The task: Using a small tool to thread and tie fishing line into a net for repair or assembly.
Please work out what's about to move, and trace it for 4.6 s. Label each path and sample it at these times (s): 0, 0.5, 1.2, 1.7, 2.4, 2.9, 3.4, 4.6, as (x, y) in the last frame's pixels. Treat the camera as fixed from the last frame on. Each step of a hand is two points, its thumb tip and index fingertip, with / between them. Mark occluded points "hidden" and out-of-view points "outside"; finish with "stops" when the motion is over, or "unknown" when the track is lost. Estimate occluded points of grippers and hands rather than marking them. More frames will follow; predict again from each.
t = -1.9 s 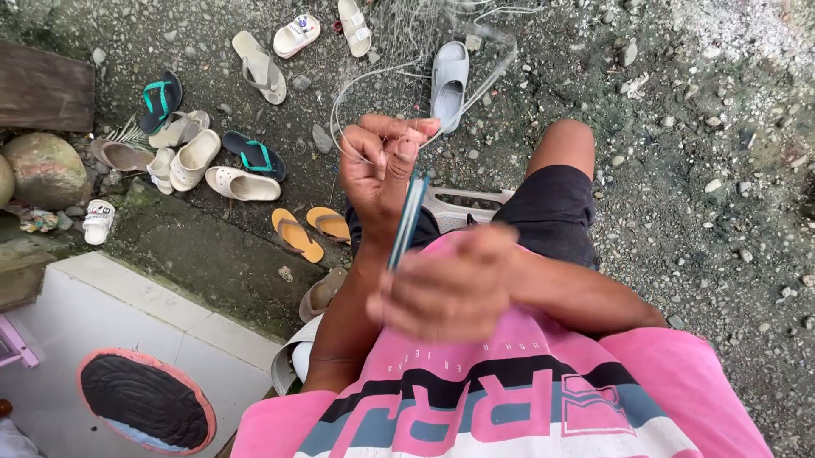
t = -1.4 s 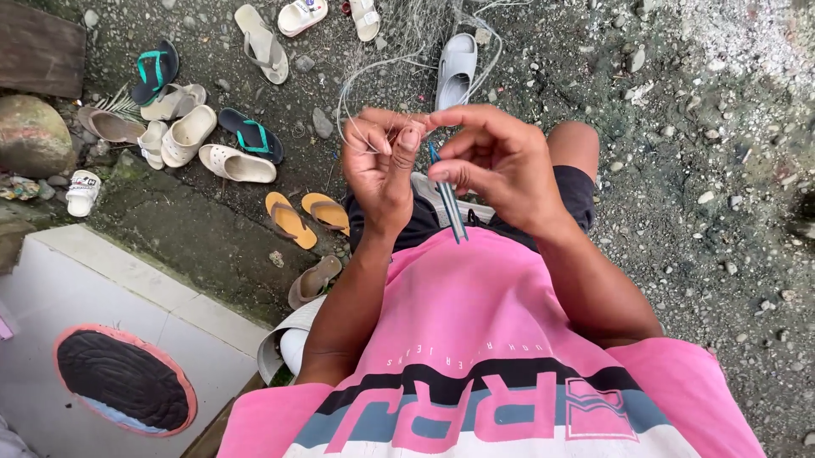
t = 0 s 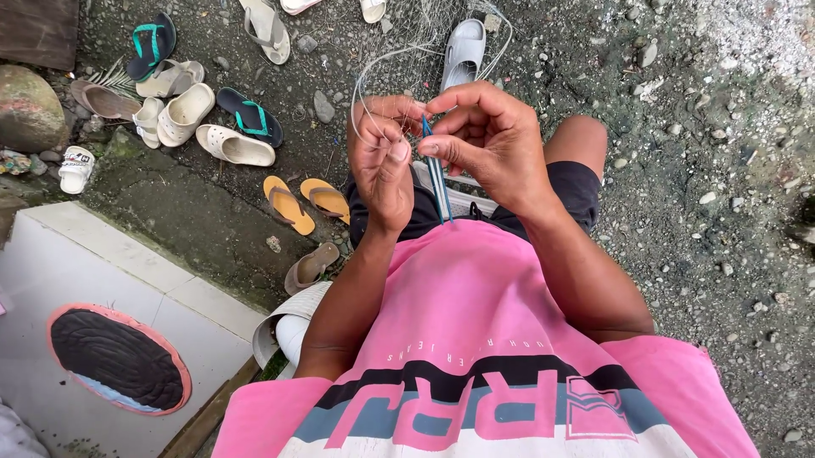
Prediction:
blue netting needle: (436, 172) (446, 159) (510, 119) (526, 108) (533, 156) (537, 170) (523, 294) hidden
fishing net's pale edge line: (410, 121) (424, 125) (454, 127) (455, 122) (471, 156) (492, 158) (502, 153) (457, 161)
left hand: (400, 147)/(406, 146) (406, 135)/(400, 131) (442, 107)/(416, 123) (441, 109)/(418, 123) (460, 144)/(436, 147) (478, 155)/(446, 153) (485, 161)/(449, 167) (453, 166)/(406, 168)
right hand: (422, 147)/(434, 110) (440, 138)/(455, 110) (527, 101)/(548, 93) (543, 82)/(559, 75) (546, 150)/(545, 138) (547, 173)/(543, 157) (496, 370)/(490, 380) (467, 239)/(431, 230)

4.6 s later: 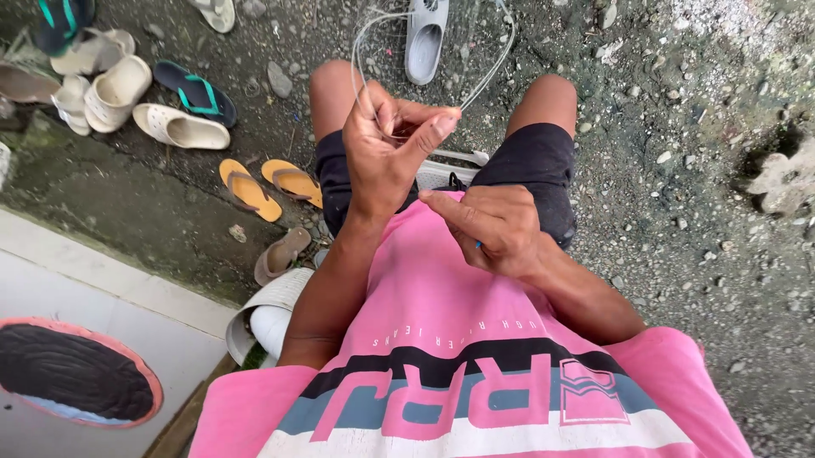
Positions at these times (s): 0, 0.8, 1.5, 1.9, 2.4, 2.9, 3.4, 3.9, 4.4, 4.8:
blue netting needle: hidden (373, 162) (347, 176) (361, 188) (360, 177) (359, 155) (287, 118) (339, 61) (291, 47) (384, 70)
blue-handled scissors: hidden hidden hidden (523, 116) (476, 80) (460, 79) (417, 198) (426, 220) stops
fishing net's pale edge line: (452, 114) (417, 98) (424, 145) (442, 152) (440, 141) (433, 124) (363, 95) (335, 45) (295, 66) (322, 115)
left hand: (448, 120)/(396, 126) (396, 100)/(384, 106) (385, 133)/(384, 135) (410, 146)/(403, 144) (414, 138)/(404, 138) (405, 117)/(403, 121) (318, 80)/(324, 90) (360, 64)/(325, 48) (353, 115)/(295, 21) (319, 123)/(323, 111)
right hand: (464, 202)/(427, 193) (355, 233)/(360, 189) (449, 193)/(435, 185) (534, 118)/(519, 99) (473, 88)/(484, 75) (462, 84)/(470, 73) (405, 209)/(408, 199) (326, 76)/(323, 76) (284, 70)/(286, 57) (354, 83)/(353, 72)

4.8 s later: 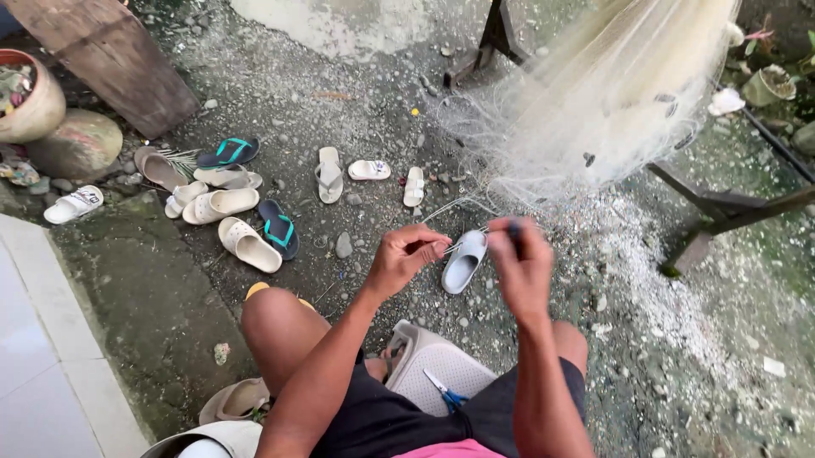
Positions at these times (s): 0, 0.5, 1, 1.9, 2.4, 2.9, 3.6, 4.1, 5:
blue netting needle: (514, 229) (490, 274) (511, 284) (505, 312) (525, 308) (556, 274) (575, 268) (696, 273) (666, 327)
fishing net's pale edge line: (448, 246) (449, 262) (451, 260) (471, 299) (452, 289) (482, 295) (516, 298) (550, 195) (541, 258)
left hand: (445, 249)/(449, 244) (447, 267)/(447, 265) (445, 262)/(443, 262) (471, 298)/(470, 300) (450, 279)/(451, 280) (453, 245)/(465, 247) (504, 206)/(512, 200) (405, 127)/(408, 127) (457, 207)/(459, 204)
right hand: (493, 229)/(493, 225) (460, 275)/(462, 272) (480, 278)/(480, 271) (478, 301)/(480, 293) (490, 294)/(492, 287) (533, 263)/(530, 262) (562, 265)/(561, 271) (701, 251)/(696, 246) (650, 301)/(644, 302)

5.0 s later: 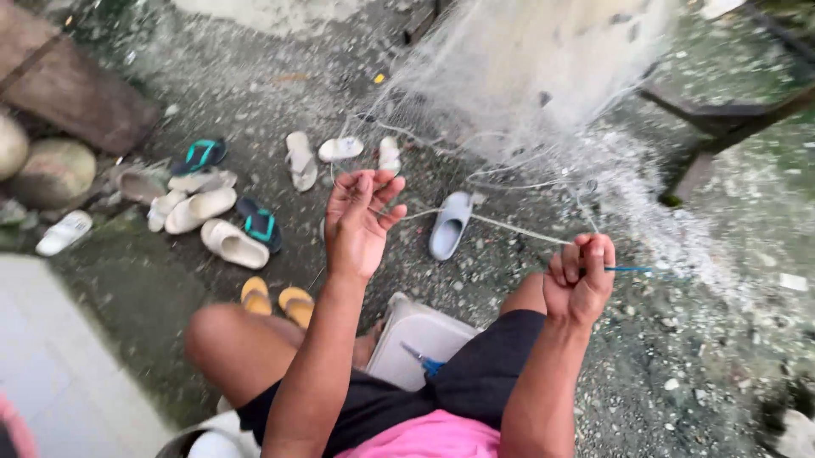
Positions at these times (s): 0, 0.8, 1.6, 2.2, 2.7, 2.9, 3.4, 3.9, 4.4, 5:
blue netting needle: (618, 268) (592, 257) (406, 352) (481, 233) (485, 219) (475, 227) (407, 335) (466, 239) (557, 192) (453, 215)
blue-handled scissors: (425, 363) (425, 363) (439, 310) (459, 234) (475, 240) (456, 208) (438, 305) (430, 352) stops
fishing net's pale edge line: (471, 218) (419, 232) (397, 224) (418, 231) (427, 236) (425, 237) (399, 212) (424, 204) (452, 213) (433, 221)
left hand: (366, 180)/(369, 176) (398, 202)/(385, 198) (383, 188)/(369, 185) (405, 202)/(390, 197) (419, 208)/(405, 203) (419, 208)/(405, 204) (375, 179)/(366, 176) (417, 209)/(404, 187) (436, 208)/(411, 194) (459, 256)/(432, 214)
right hand: (600, 244)/(593, 246) (566, 230)/(570, 234) (415, 350)/(414, 344) (435, 230)/(443, 224) (448, 211)/(450, 208) (447, 208)/(449, 208) (397, 340)/(403, 339) (457, 241)/(438, 228) (562, 184)/(541, 166) (447, 213)/(422, 187)

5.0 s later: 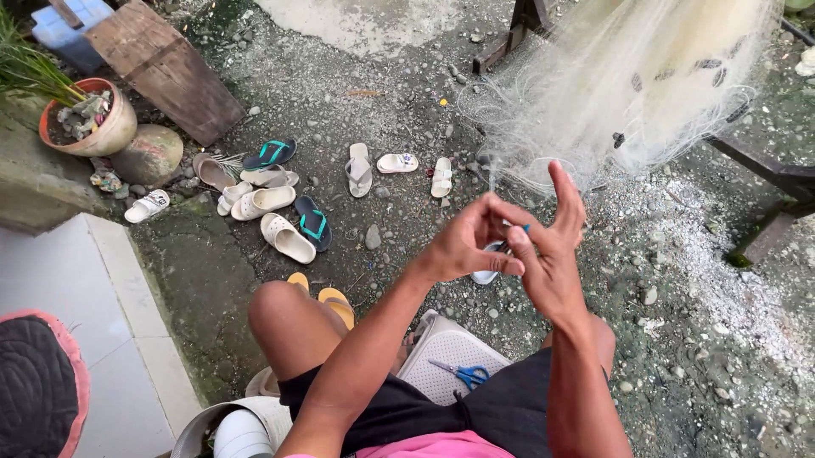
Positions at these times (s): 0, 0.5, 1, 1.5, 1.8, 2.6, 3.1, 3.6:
blue netting needle: (522, 232) (577, 238) (555, 252) (576, 267) (577, 272) (548, 255) (538, 258) (535, 260)
fishing net's pale edge line: (499, 235) (516, 224) (506, 225) (508, 220) (506, 219) (495, 227) stops
left hand: (519, 273)/(497, 229) (504, 234)/(467, 219) (503, 230)/(467, 216) (505, 227)/(470, 215) (503, 226)/(470, 215) (480, 223)/(463, 220) (496, 229)/(475, 224) (487, 223)/(470, 221)
right hand: (516, 228)/(496, 202) (547, 227)/(546, 218) (521, 238)/(523, 237) (540, 244)/(540, 243) (545, 251)/(547, 248) (509, 228)/(514, 226) stops

